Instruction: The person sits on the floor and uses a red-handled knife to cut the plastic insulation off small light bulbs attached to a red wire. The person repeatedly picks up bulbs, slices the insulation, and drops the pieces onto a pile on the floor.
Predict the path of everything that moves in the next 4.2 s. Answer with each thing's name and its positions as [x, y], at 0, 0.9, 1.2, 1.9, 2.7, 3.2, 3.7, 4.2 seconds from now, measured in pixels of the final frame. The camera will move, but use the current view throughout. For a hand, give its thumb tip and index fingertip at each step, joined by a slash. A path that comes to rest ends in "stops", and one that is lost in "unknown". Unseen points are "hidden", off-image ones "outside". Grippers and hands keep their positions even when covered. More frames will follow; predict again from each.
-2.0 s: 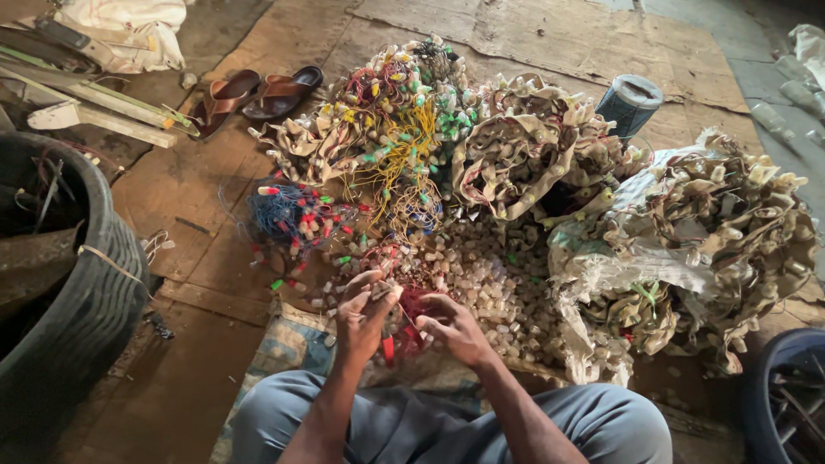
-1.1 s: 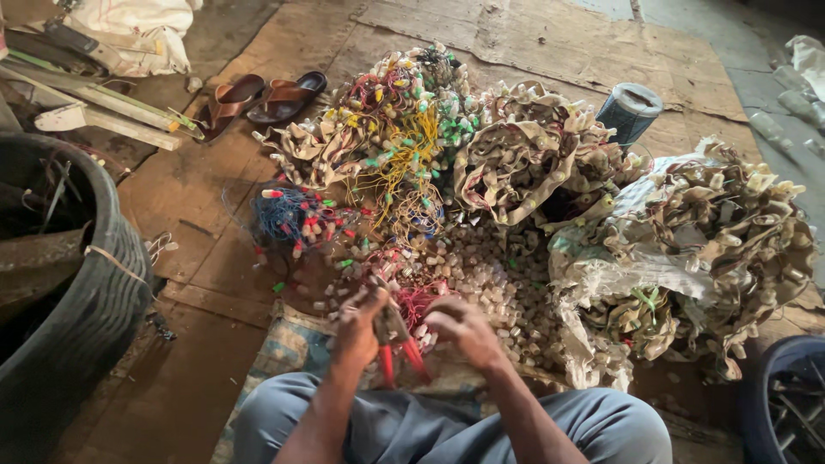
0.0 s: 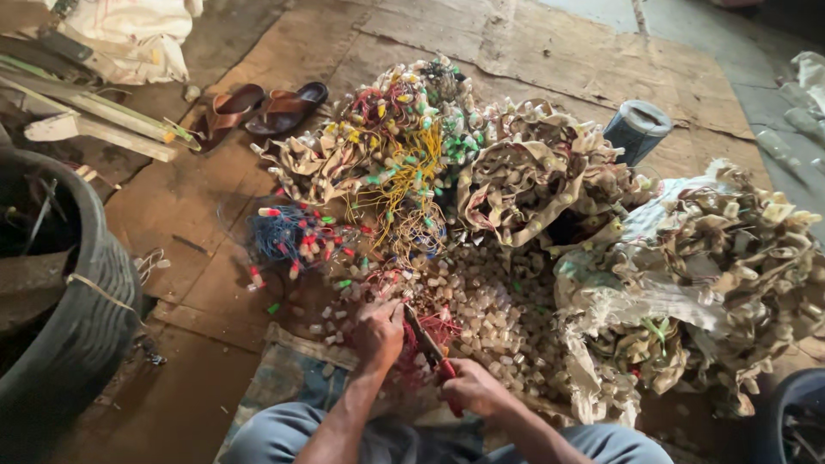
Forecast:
red-handled cutters: [433, 356] [428, 357] [424, 354] [446, 308] [469, 417] [462, 413] stops
red wire bundle with small bulbs: [415, 339] [409, 329] [408, 327] [401, 334] [413, 315] [441, 306] [458, 313] [420, 311]
left hand: [399, 305]/[397, 302] [400, 313]/[399, 308] [398, 314]/[401, 309] [359, 309]/[355, 301] [376, 289]/[368, 287] [400, 248]/[404, 247] [352, 269]/[359, 261] [380, 307]/[384, 296]
right hand: [439, 393]/[438, 386] [428, 379]/[425, 380] [420, 363]/[423, 372] [451, 328]/[445, 328] [468, 414]/[468, 401] [479, 303]/[475, 284] [499, 292]/[488, 288] [464, 327]/[467, 299]

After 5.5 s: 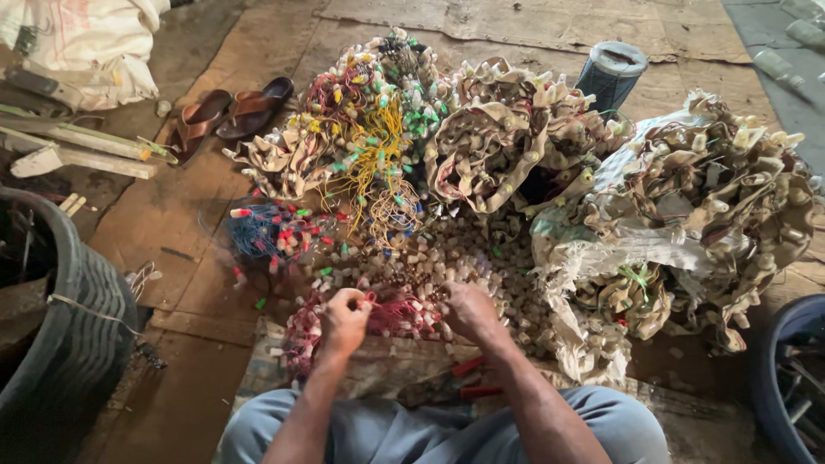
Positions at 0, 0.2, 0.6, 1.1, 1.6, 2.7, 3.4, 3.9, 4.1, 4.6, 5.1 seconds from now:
red wire bundle with small bulbs: [361, 318] [342, 325] stops
left hand: [367, 303]/[362, 300] [348, 324]/[342, 319] [378, 325]/[370, 305] [399, 320]/[404, 309] [400, 312]/[399, 301] [423, 327]/[420, 324] [409, 317]/[410, 307] [411, 314]/[410, 307] [414, 314]/[413, 307] [413, 330]/[416, 295] [420, 315]/[422, 307]
right hand: [443, 305]/[446, 296] [429, 321]/[423, 294] [431, 301]/[431, 295] [455, 293]/[453, 290] [433, 323]/[440, 323] [445, 300]/[448, 304] [423, 305]/[422, 312] [445, 299]/[438, 288] [436, 301]/[438, 279] [424, 316]/[422, 311] [426, 305]/[427, 302]

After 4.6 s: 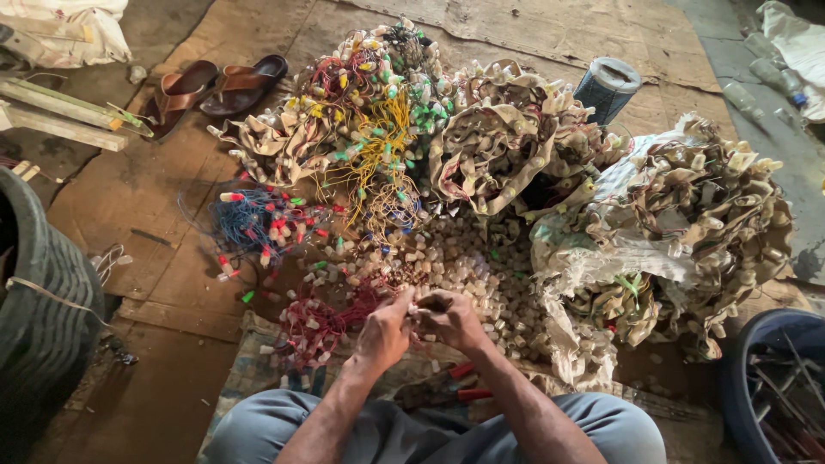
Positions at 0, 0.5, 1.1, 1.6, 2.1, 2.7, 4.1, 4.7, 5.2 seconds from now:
red-handled cutters: [446, 385] [446, 385] [447, 394] [453, 332] [424, 332] [426, 330] [463, 316] [475, 307] [443, 353]
left hand: [405, 324]/[411, 288] [415, 309]/[416, 301] [390, 290]/[393, 289] [381, 287]/[380, 284] [388, 294]/[385, 289] [394, 299]/[392, 296] [425, 340]/[433, 310] [437, 328]/[441, 317] [402, 309]/[404, 296]
right hand: [418, 310]/[415, 305] [422, 299]/[421, 296] [457, 392]/[457, 366] [463, 360]/[458, 362] [438, 366]/[431, 357] [430, 358]/[434, 345] [462, 328]/[470, 337] [473, 326]/[478, 332] [444, 349]/[447, 361]

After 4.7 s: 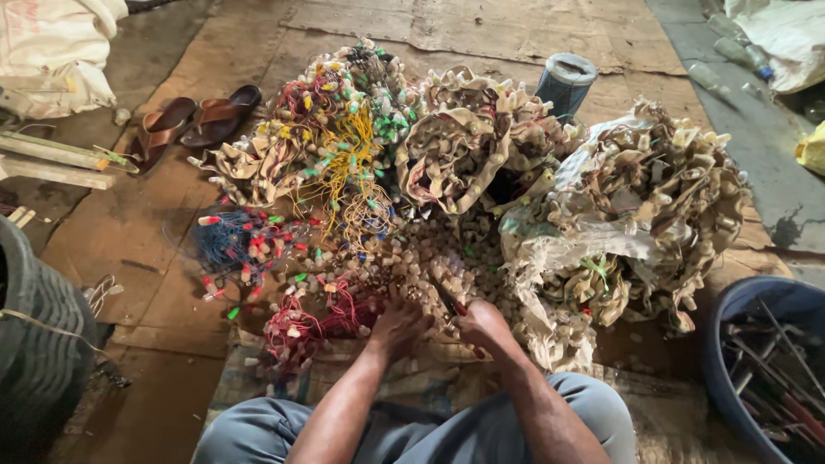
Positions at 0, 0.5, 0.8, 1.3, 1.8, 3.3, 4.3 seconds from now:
red-handled cutters: [454, 307] [425, 354] [429, 363] [429, 363] [429, 363] [427, 328] [408, 333]
red wire bundle with small bulbs: [324, 318] [318, 330] stops
left hand: [423, 331]/[426, 320] [381, 314]/[382, 301] [392, 335]/[400, 319] [393, 336]/[401, 318] [399, 327]/[401, 315] [368, 295]/[369, 290] [379, 301]/[378, 295]
right hand: [456, 326]/[461, 331] [428, 350]/[433, 362] [412, 319]/[412, 332] [412, 323]/[411, 317] [429, 301]/[433, 277] [428, 354]/[430, 358] [408, 359]/[421, 363]

